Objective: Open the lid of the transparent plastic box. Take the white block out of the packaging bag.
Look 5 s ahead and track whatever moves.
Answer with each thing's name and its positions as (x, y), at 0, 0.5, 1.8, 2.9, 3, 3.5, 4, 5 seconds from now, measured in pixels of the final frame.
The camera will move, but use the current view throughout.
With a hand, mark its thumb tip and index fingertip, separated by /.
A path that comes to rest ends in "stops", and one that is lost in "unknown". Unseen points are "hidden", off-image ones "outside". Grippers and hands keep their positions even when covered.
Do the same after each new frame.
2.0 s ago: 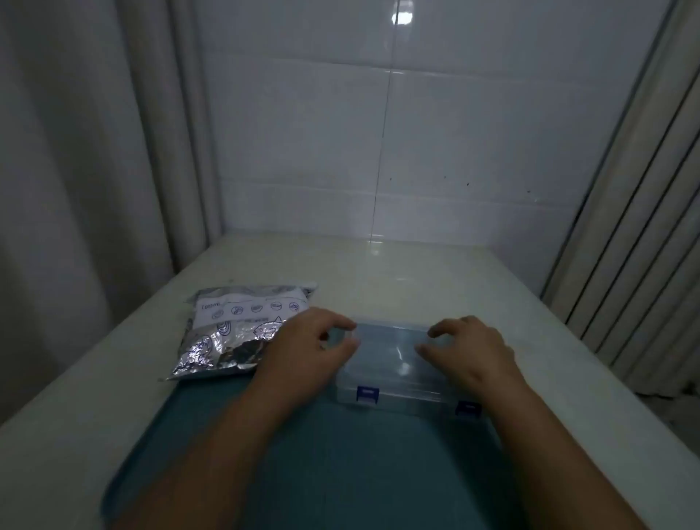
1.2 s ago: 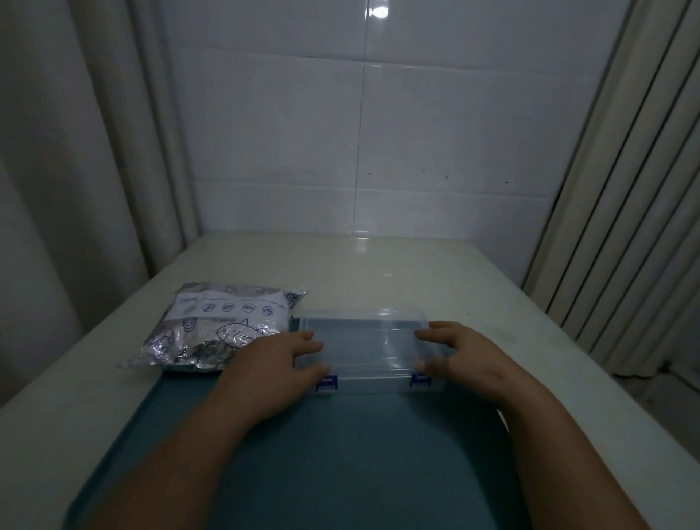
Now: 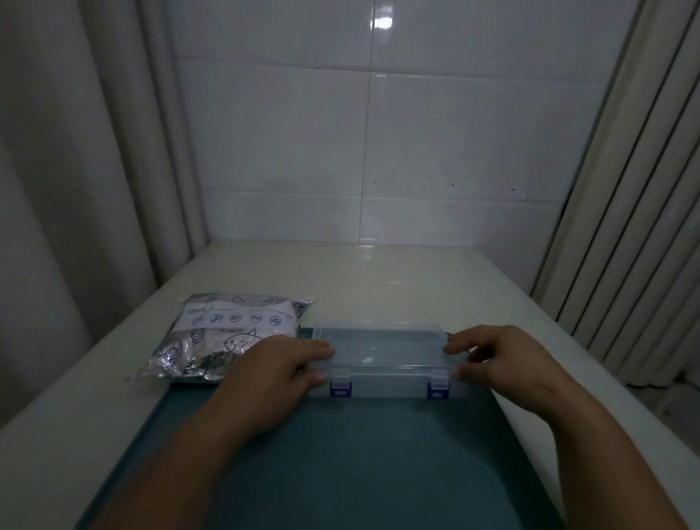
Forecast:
silver foil packaging bag: (227, 335) (227, 335) (227, 335) (249, 300) (247, 276) (321, 285) (359, 304) (336, 314)
left hand: (325, 370)/(337, 338) (320, 361)/(332, 340) (359, 393)/(352, 381) (237, 304)/(182, 254) (235, 291)/(167, 239) (284, 312)/(236, 256) (303, 313)/(233, 244) (339, 320)/(345, 309)
right hand: (448, 373)/(443, 350) (455, 389)/(435, 351) (426, 354)/(426, 360) (373, 358)/(371, 340) (373, 345)/(372, 328) (399, 292)/(409, 259) (429, 289)/(432, 281) (371, 324)/(364, 310)

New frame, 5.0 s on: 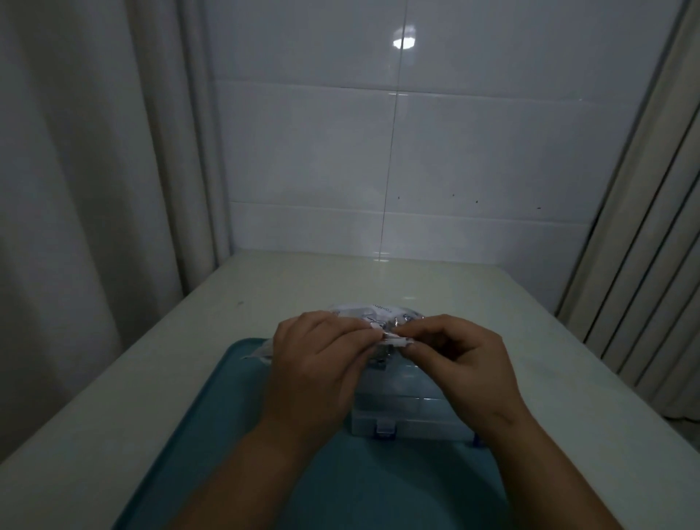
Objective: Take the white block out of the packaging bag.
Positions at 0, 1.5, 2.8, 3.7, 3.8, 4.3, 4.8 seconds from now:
silver foil packaging bag: (369, 333) (375, 324) (332, 316) (284, 352) stops
small stack of white pads: hidden hidden (354, 352) (287, 433) (292, 434) (305, 440) (305, 440)
left hand: (372, 340)/(376, 328) (271, 306)/(274, 309) (278, 321)/(290, 305) (261, 330)/(266, 326) (259, 328)/(262, 323) (253, 300)/(267, 308) (248, 295)/(259, 303)
right hand: (402, 345)/(397, 330) (465, 310)/(463, 309) (384, 328)/(377, 327) (339, 352)/(338, 313) (335, 326)/(340, 307) (324, 318)/(325, 332) (321, 321)/(335, 338)

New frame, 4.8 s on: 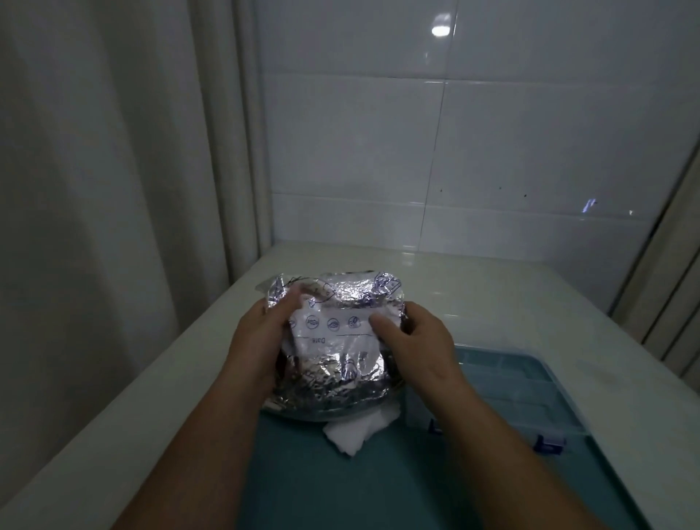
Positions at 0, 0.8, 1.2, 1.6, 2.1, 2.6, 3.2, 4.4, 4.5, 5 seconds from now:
silver foil packaging bag: (336, 343) (344, 332) (337, 327) (350, 329) (343, 323) (337, 323) (341, 329) stops
small stack of white pads: (359, 429) (359, 429) (359, 429) (359, 429) (359, 429) (359, 429) (359, 429) (393, 421) (391, 417) (401, 369)
fanned stack of white pads: hidden (310, 407) (301, 401) (302, 390) (301, 383) stops
thick stack of white pads: hidden (357, 398) (345, 384) (348, 379) (346, 368) stops
left hand: (304, 284)/(312, 292) (311, 296)/(314, 311) (305, 314)/(305, 321) (306, 330)/(281, 309) (281, 337)/(291, 331) (271, 330)/(278, 323) (401, 385)/(376, 384) (372, 409)/(384, 386) (373, 406)/(381, 384) (408, 379)/(386, 376)
right hand: (374, 312)/(386, 330) (394, 308)/(398, 339) (380, 324)/(393, 316) (398, 325)/(402, 323) (406, 330)/(409, 336) (425, 432)/(426, 421) (410, 381)/(412, 380) (415, 398)/(390, 383) (416, 388)/(395, 375) (443, 388)/(434, 377)

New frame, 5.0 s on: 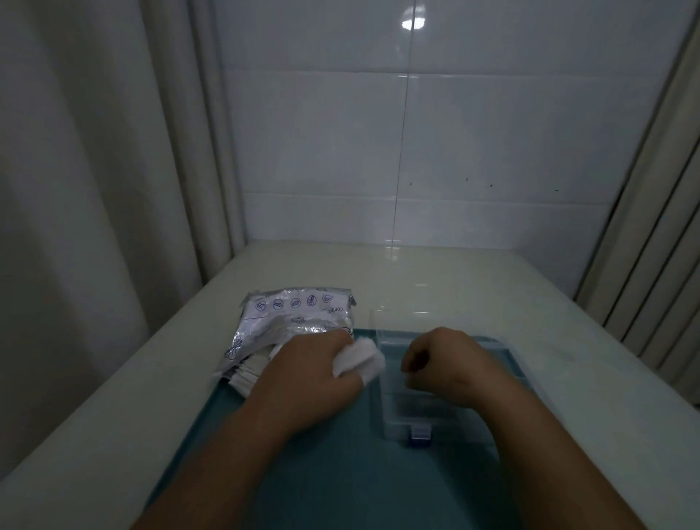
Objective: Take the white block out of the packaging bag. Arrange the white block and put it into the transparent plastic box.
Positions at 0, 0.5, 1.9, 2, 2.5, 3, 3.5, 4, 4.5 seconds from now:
small stack of white pads: (360, 360) (397, 331) (399, 339) (400, 338) (401, 329) (402, 326) (398, 321) (391, 331) (393, 328)
left hand: (369, 368)/(349, 367) (393, 333)/(387, 300) (379, 333)/(378, 303) (376, 328)/(378, 302) (374, 335)/(369, 297) (381, 330)/(378, 299) (374, 332)/(367, 297) (380, 323)/(368, 294) (378, 323)/(367, 295)
right hand: (408, 375)/(399, 366) (408, 311)/(404, 315) (394, 338)/(405, 323) (396, 336)/(409, 326) (403, 326)/(408, 326) (404, 321)/(408, 316) (405, 319)/(407, 314) (397, 329)/(404, 324) (400, 318)/(406, 309)

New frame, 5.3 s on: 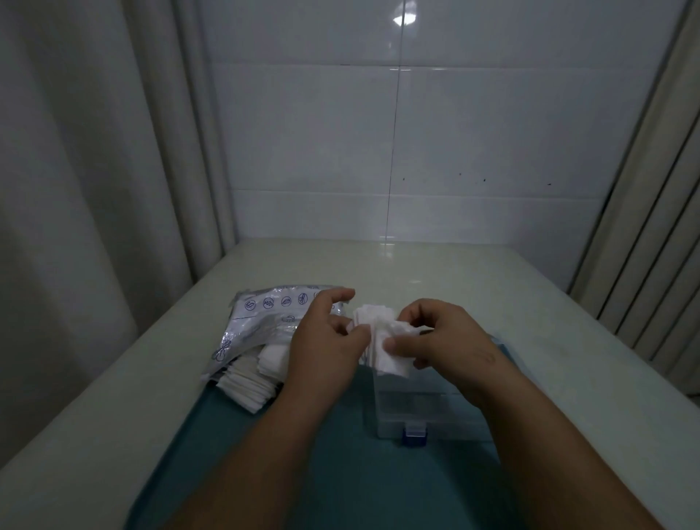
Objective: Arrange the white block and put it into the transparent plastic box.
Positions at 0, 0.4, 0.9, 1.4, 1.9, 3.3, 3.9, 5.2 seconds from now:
small stack of white pads: (384, 339) (384, 340) (386, 339) (389, 337) (389, 334) (396, 361) (396, 358) (392, 334)
left hand: (363, 330)/(357, 293) (365, 328)/(359, 292) (368, 328)/(362, 293) (366, 329)/(364, 291) (381, 322)/(366, 290) (377, 328)/(389, 327) (372, 330)/(385, 325) (380, 331)/(378, 312)
right hand: (383, 338)/(392, 327) (383, 334)/(384, 314) (386, 329)/(394, 322) (399, 323)/(398, 316) (390, 324)/(412, 313) (390, 373)/(399, 343) (382, 379)/(398, 344) (422, 327)/(405, 322)

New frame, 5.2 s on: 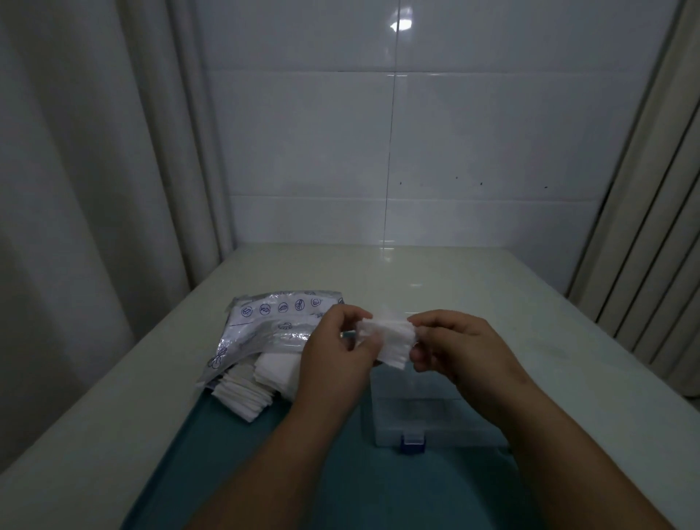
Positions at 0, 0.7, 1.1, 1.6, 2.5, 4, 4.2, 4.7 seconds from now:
small stack of white pads: (388, 340) (402, 339) (397, 337) (401, 345) (393, 337) (392, 371) stops
left hand: (376, 337)/(373, 318) (393, 349)/(387, 339) (387, 342)/(382, 329) (396, 345)/(391, 319) (386, 345)/(367, 343) (377, 357)/(382, 348) (375, 352)/(381, 354) (368, 347)/(379, 346)
right hand: (418, 332)/(400, 327) (430, 315)/(415, 320) (429, 315)/(412, 318) (425, 321)/(412, 325) (408, 332)/(420, 337) (394, 361)/(390, 361) (389, 364)/(387, 362) (410, 349)/(390, 348)

